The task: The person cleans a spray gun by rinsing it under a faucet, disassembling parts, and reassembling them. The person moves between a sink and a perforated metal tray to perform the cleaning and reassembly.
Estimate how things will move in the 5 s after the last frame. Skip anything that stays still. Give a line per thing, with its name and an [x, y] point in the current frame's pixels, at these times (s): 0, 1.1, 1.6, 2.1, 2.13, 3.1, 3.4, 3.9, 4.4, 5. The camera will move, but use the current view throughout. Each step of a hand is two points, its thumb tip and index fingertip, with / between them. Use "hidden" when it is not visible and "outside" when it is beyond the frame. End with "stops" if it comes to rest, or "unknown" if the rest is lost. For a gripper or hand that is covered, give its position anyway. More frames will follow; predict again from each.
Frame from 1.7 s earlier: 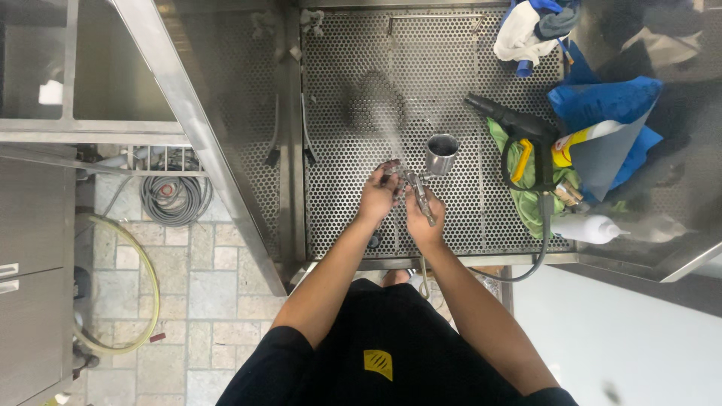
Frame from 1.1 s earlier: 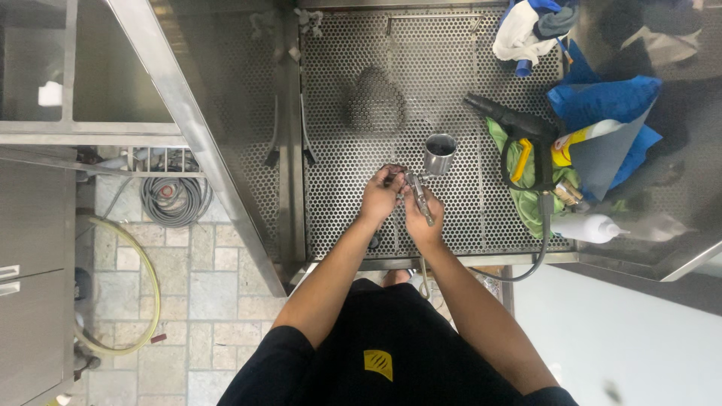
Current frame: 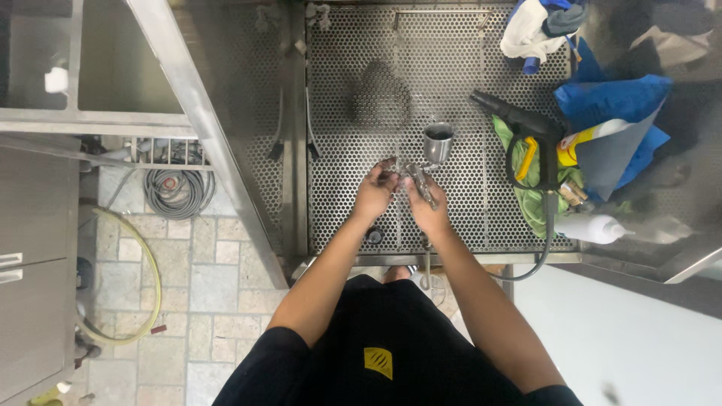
metal spray gun with cup: [421, 182] [395, 229] [294, 331] [114, 262] [97, 249] outside outside outside outside outside
left hand: [396, 176]/[395, 162] [307, 329]/[318, 307] [225, 328]/[235, 312] [87, 261]/[97, 249] [69, 253]/[79, 241] outside outside outside outside outside
right hand: [406, 180]/[408, 182] [384, 230]/[390, 223] [274, 336]/[285, 325] [102, 264]/[113, 257] [87, 253]/[98, 245] outside outside outside outside outside

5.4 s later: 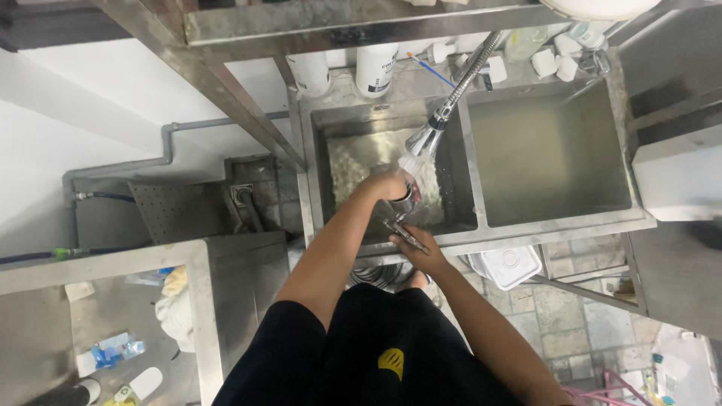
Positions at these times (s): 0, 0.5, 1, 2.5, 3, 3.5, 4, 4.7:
metal spray gun with cup: [400, 227] [401, 223] [405, 220] [430, 210] [385, 134] [392, 138] [393, 141] [394, 143]
left hand: [410, 195]/[421, 196] [401, 192]/[421, 187] [412, 176]/[414, 168] [373, 174]/[379, 182] [343, 181]/[350, 188] stops
right hand: [388, 236]/[392, 234] [390, 231]/[394, 227] [394, 228]/[397, 226] [415, 215]/[422, 219] [366, 136]/[370, 148] [374, 140]/[373, 149] [375, 142]/[376, 155] [376, 144]/[380, 155]

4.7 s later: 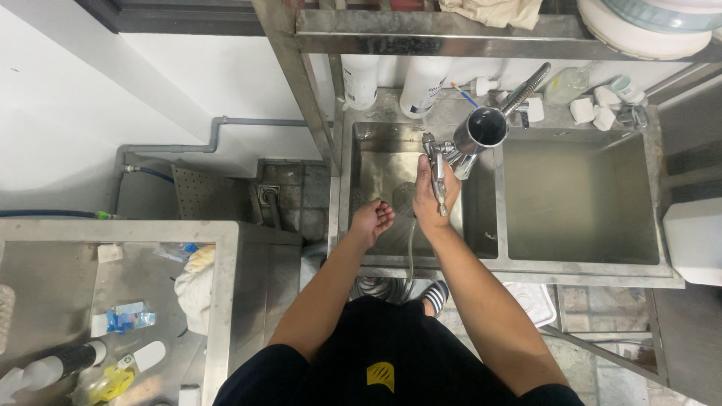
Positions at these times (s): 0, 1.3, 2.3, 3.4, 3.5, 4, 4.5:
metal spray gun with cup: [439, 161] [451, 234] [417, 243] [415, 254] stops
left hand: [382, 194]/[388, 202] [430, 196]/[433, 196] [432, 212]/[415, 214] [417, 230]/[416, 233] [419, 227]/[416, 229] [414, 227]/[410, 227] [417, 230]/[415, 231]
right hand: [422, 159]/[423, 170] [444, 242]/[444, 240] [409, 251]/[413, 242] [404, 262]/[405, 253] [405, 263]/[406, 254] [405, 264]/[410, 264] [405, 265]/[407, 261]

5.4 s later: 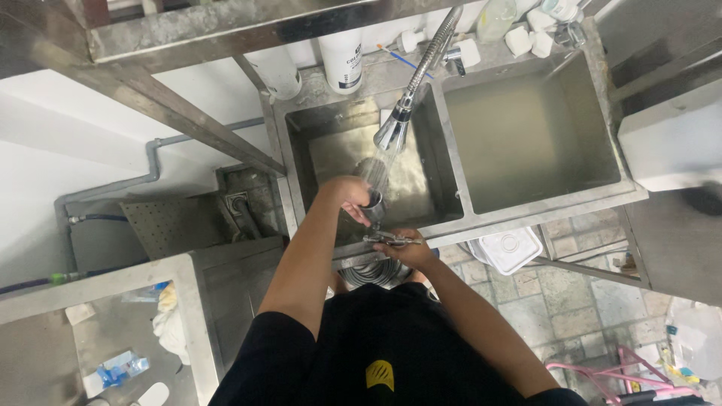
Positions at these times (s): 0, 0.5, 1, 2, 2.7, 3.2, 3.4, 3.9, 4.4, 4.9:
metal spray gun with cup: [384, 236] [386, 228] [389, 228] [402, 217] [387, 218] [396, 217] [407, 216] [411, 211] stops
left hand: [367, 207]/[374, 195] [371, 189]/[374, 182] [364, 179]/[371, 181] [353, 179]/[358, 180] [380, 197]/[364, 190] [386, 171]/[392, 170] [372, 171]/[375, 168] [395, 194]/[395, 193] [394, 196]/[390, 194] [391, 197]/[387, 195]
right hand: [375, 246]/[378, 241] [377, 238]/[377, 233] [378, 235]/[380, 234] [388, 228]/[390, 217] [375, 231]/[378, 221] [381, 226]/[385, 221] [391, 220]/[395, 222] [397, 212]/[398, 213] stops

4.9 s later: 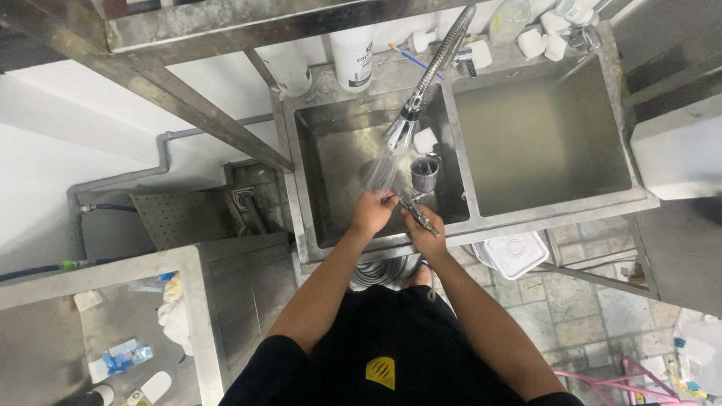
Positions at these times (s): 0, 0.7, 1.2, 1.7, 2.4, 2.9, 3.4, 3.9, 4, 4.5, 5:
metal spray gun with cup: [416, 210] [487, 229] [628, 269] [718, 381] outside outside outside outside outside outside outside
chrome faucet handle: [468, 64] [468, 64] [481, 66] [507, 65] hidden hidden hidden hidden hidden hidden hidden
left hand: [399, 196]/[395, 194] [457, 141]/[454, 137] [492, 64]/[489, 52] [524, 97]/[516, 83] outside outside outside outside outside outside outside
right hand: [402, 211]/[402, 215] [471, 230]/[472, 229] [614, 263]/[608, 269] [706, 365]/[697, 371] outside outside outside outside outside outside outside

